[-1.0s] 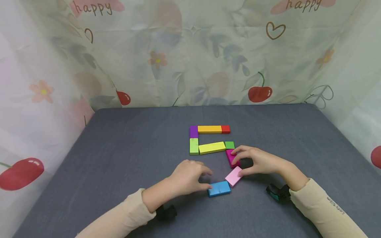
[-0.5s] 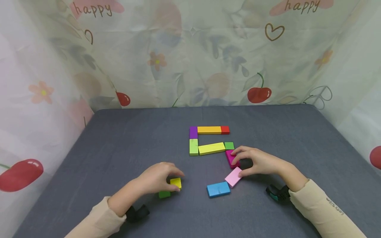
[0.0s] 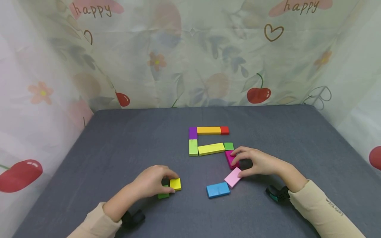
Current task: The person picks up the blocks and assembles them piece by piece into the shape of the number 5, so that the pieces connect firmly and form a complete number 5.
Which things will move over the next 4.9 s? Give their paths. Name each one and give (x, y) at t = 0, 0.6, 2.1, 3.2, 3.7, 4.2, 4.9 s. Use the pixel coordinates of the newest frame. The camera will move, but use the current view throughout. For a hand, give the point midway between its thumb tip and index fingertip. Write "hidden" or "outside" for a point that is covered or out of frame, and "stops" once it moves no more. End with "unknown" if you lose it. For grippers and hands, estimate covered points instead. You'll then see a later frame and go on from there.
yellow square block: (175, 184) (178, 183) (200, 188) stops
left hand: (178, 183) (180, 182) (201, 186) (202, 188) (202, 189) (201, 187) (191, 183)

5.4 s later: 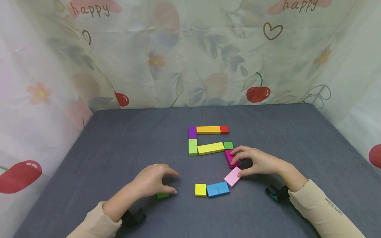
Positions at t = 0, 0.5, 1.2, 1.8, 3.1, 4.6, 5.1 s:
green square block: (163, 193) (163, 191) (163, 189) (171, 185) (186, 186) (190, 187) (189, 188)
left hand: (178, 182) (171, 187) (171, 188) (178, 184) (191, 185) (195, 187) (196, 187)

